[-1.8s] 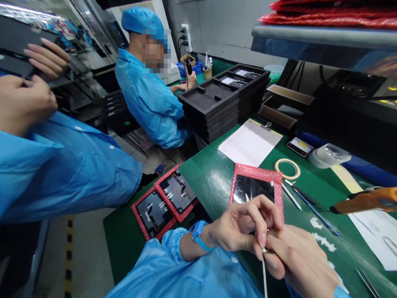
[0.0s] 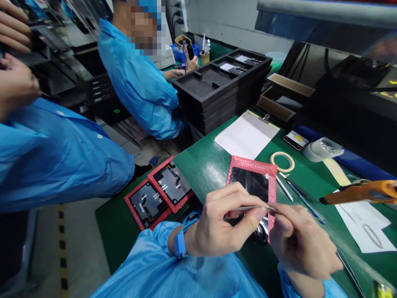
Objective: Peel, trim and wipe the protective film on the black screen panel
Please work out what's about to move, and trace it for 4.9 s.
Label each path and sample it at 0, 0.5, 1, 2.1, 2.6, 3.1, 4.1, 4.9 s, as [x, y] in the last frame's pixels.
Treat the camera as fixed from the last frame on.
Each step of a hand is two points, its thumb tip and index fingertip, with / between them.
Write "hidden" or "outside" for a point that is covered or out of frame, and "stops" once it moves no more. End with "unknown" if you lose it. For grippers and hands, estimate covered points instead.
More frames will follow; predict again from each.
thin pale tape strip: [249, 208] [248, 203] [245, 200] [250, 213] [243, 212] [239, 212] [240, 211] [240, 208]
left hand: [266, 210]/[269, 210] [260, 200]/[268, 196] [258, 197]/[263, 194] [264, 210]/[270, 209] [264, 211]/[265, 210] [262, 211]/[262, 214] [261, 207]/[263, 211] [262, 203]/[262, 211]
right hand: [277, 214]/[264, 204] [271, 210]/[261, 202] [280, 203]/[266, 204] [278, 208]/[265, 219] [271, 208]/[263, 223] [267, 208]/[261, 220] [269, 205]/[263, 224] [268, 207]/[259, 217]

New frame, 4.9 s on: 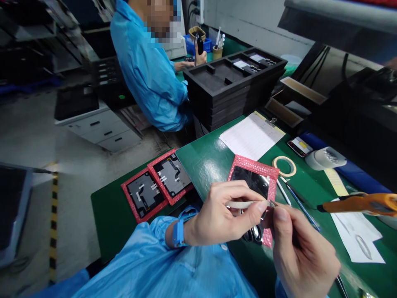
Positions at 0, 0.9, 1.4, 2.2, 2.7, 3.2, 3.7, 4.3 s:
thin pale tape strip: [246, 204] [252, 208] [250, 205] [255, 204] [257, 206] [259, 206] [260, 208] [258, 205]
silver utility knife: hidden hidden [272, 239] [275, 252] [275, 252] [274, 249] [275, 250] [278, 255]
left hand: [270, 202]/[268, 210] [274, 203]/[277, 207] [277, 202]/[276, 207] [280, 203]/[277, 206] [280, 203]/[282, 209] [279, 205]/[283, 209] [282, 206]/[284, 210] [280, 200]/[282, 206]
right hand: [274, 207]/[264, 216] [278, 206]/[267, 206] [279, 210]/[265, 215] [281, 206]/[267, 225] [283, 205]/[265, 224] [285, 206]/[268, 226] [287, 205]/[266, 223] [288, 207]/[265, 225]

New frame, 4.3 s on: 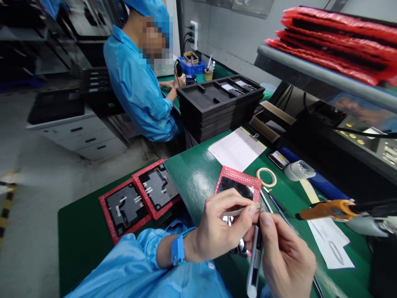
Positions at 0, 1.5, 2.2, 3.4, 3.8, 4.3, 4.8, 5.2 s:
thin pale tape strip: [238, 212] [233, 209] [223, 207] [220, 204] [249, 229] [241, 231] [239, 231] [243, 231]
silver utility knife: [255, 258] [267, 231] [272, 243] hidden [284, 267] [293, 296] outside outside
left hand: [256, 206]/[258, 212] [255, 204]/[251, 216] [242, 202]/[234, 209] [233, 206]/[227, 210] [279, 253]/[260, 243] [267, 251]/[255, 246] [258, 253]/[241, 236] [263, 256]/[243, 239]
right hand: [262, 212]/[245, 231] [274, 203]/[258, 210] [271, 216]/[260, 214] [308, 260]/[305, 265] [278, 254]/[272, 249] [266, 253]/[257, 244] [276, 276]/[253, 248] [277, 285]/[252, 247]

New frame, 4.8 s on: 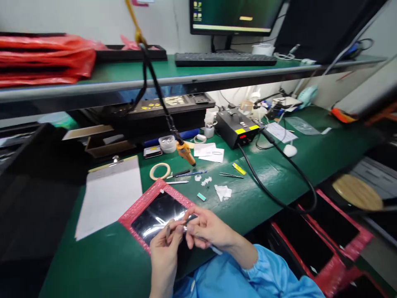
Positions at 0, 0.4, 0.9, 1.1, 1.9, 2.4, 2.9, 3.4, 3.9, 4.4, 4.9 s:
silver utility knife: [202, 234] [205, 238] [233, 214] [233, 210] [235, 183] [235, 190] [227, 193] stops
black-handled scissors: [180, 226] [180, 226] [180, 226] [180, 226] [180, 226] [180, 226] [180, 226] [184, 223] [180, 225] [178, 217] [162, 226]
left hand: [183, 223]/[180, 224] [184, 220]/[182, 222] [205, 186]/[201, 193] [208, 177]/[205, 175] [203, 186]/[202, 183] [180, 201]/[196, 202] [167, 218]/[180, 211] [138, 240]/[157, 241] [131, 251]/[148, 266] [120, 242]/[149, 245] [155, 214]/[155, 229]
right hand: [185, 226]/[184, 221] [191, 227]/[184, 221] [222, 193]/[226, 190] [223, 190]/[228, 185] [229, 180]/[232, 181] [219, 186]/[219, 184] [197, 202]/[199, 203] [186, 227]/[196, 222] [185, 228]/[192, 222] [182, 243]/[193, 238] [175, 234]/[181, 231]

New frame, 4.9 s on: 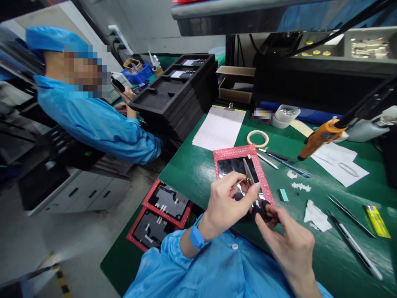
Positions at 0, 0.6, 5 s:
black-handled scissors: [256, 195] [267, 188] [277, 187]
left hand: [260, 182]/[248, 190] [240, 169]/[235, 181] [250, 150]/[250, 157]
right hand: [257, 210]/[259, 211] [269, 199]/[272, 200] [261, 197]/[260, 199]

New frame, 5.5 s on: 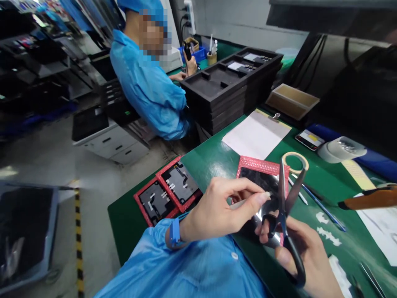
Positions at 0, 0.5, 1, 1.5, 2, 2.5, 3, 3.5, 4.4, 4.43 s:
black-handled scissors: [283, 217] [279, 222] [281, 222] [280, 219] [279, 217] [280, 218] [271, 222] [263, 219] [256, 218] [256, 218]
left hand: [270, 198]/[267, 205] [288, 213]/[272, 215] [284, 209]/[274, 217] [282, 208]/[273, 215] [279, 206]/[273, 214] [281, 210]/[273, 215] [261, 202]/[259, 212] [253, 205]/[248, 211] [245, 202]/[241, 209] [245, 202]/[241, 208]
right hand: [273, 250]/[263, 235] [274, 266]/[258, 234] [269, 257]/[266, 247] [266, 252]/[265, 245] [261, 245]/[266, 243] [266, 250]/[267, 246] [264, 263]/[270, 257] [252, 257]/[264, 255] [243, 261]/[260, 256] [243, 260]/[259, 255]

